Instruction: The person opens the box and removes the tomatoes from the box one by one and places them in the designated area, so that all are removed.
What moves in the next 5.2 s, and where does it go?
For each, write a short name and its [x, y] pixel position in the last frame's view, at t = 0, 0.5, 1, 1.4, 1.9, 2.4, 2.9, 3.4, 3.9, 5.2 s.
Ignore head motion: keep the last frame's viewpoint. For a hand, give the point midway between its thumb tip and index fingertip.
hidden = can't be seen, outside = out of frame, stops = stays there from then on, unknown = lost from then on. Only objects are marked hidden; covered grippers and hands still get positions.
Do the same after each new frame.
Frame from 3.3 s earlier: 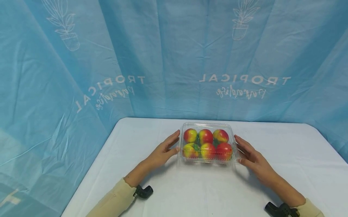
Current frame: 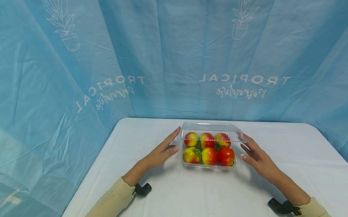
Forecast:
clear plastic clamshell tomato box: [208, 146] [209, 147] [209, 148] [209, 148] [209, 149] [209, 149] [209, 149] [210, 151] [211, 153] [211, 153]

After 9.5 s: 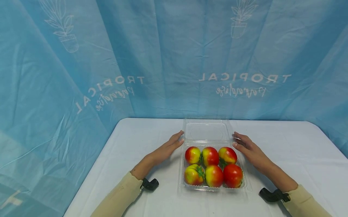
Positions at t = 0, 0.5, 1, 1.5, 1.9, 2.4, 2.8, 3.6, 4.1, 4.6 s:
right hand: [229, 139] [230, 139] [230, 139] [230, 140] [231, 142] [233, 144] [233, 145] [231, 154] [230, 161] [227, 168]

